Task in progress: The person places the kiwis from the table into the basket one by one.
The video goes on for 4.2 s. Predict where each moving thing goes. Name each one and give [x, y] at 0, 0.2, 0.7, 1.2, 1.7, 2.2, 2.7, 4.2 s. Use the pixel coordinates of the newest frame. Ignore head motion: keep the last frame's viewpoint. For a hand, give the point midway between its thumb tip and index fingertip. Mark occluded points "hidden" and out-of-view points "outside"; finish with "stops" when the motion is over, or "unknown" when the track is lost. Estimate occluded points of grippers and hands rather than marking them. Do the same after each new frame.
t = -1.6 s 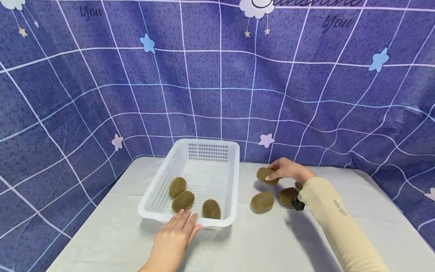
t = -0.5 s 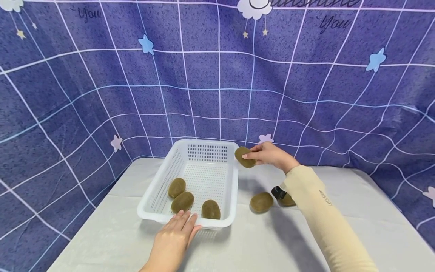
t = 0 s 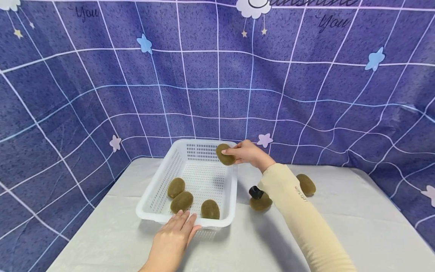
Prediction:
brown kiwi: [226, 154] [218, 157] [206, 174] [202, 179] stops
right hand: [221, 154] [214, 158] [203, 168] [202, 176] [201, 169] [217, 158] [237, 160] [253, 199]

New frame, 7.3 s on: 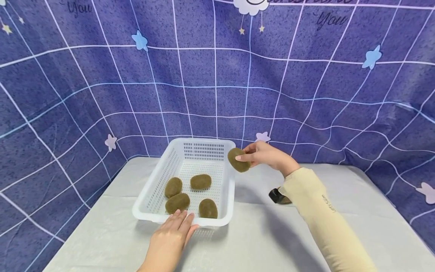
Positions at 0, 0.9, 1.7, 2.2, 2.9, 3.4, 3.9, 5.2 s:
brown kiwi: [239, 159] [209, 173] [208, 194] stops
right hand: [234, 159] [203, 168] [204, 179] [204, 164] [231, 155] [252, 166] [275, 181] [280, 203]

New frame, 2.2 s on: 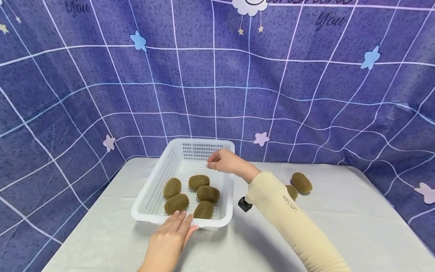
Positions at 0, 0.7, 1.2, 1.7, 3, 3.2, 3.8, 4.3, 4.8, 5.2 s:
brown kiwi: [291, 193] [291, 193] [291, 193] [291, 193] [287, 205] [287, 204] [275, 190] [253, 167] [230, 155] [217, 154]
right hand: [203, 164] [230, 155] [252, 167] [274, 181] [279, 203] [278, 203] [268, 188] [249, 164] [226, 151] [213, 152]

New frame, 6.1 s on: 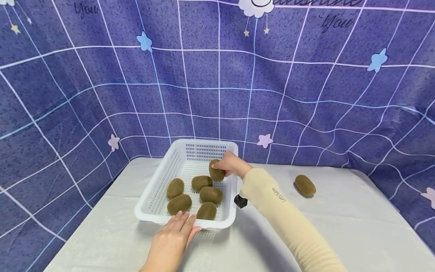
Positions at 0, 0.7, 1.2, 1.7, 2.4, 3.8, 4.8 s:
brown kiwi: [305, 186] [305, 186] [305, 186] [305, 186] [305, 186] [305, 187] [294, 181]
right hand: [213, 163] [208, 164] [215, 155] [245, 154] [289, 169] [299, 182] [288, 175]

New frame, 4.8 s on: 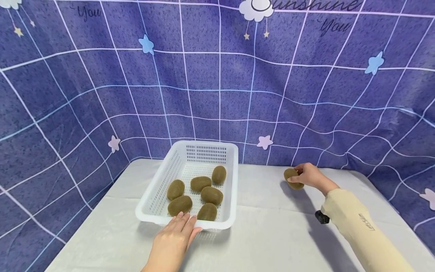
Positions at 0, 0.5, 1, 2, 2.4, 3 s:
brown kiwi: [294, 178] [285, 171] [273, 164] [241, 148] [225, 145] hidden
right hand: [287, 176] [279, 169] [267, 161] [236, 145] [221, 141] unknown

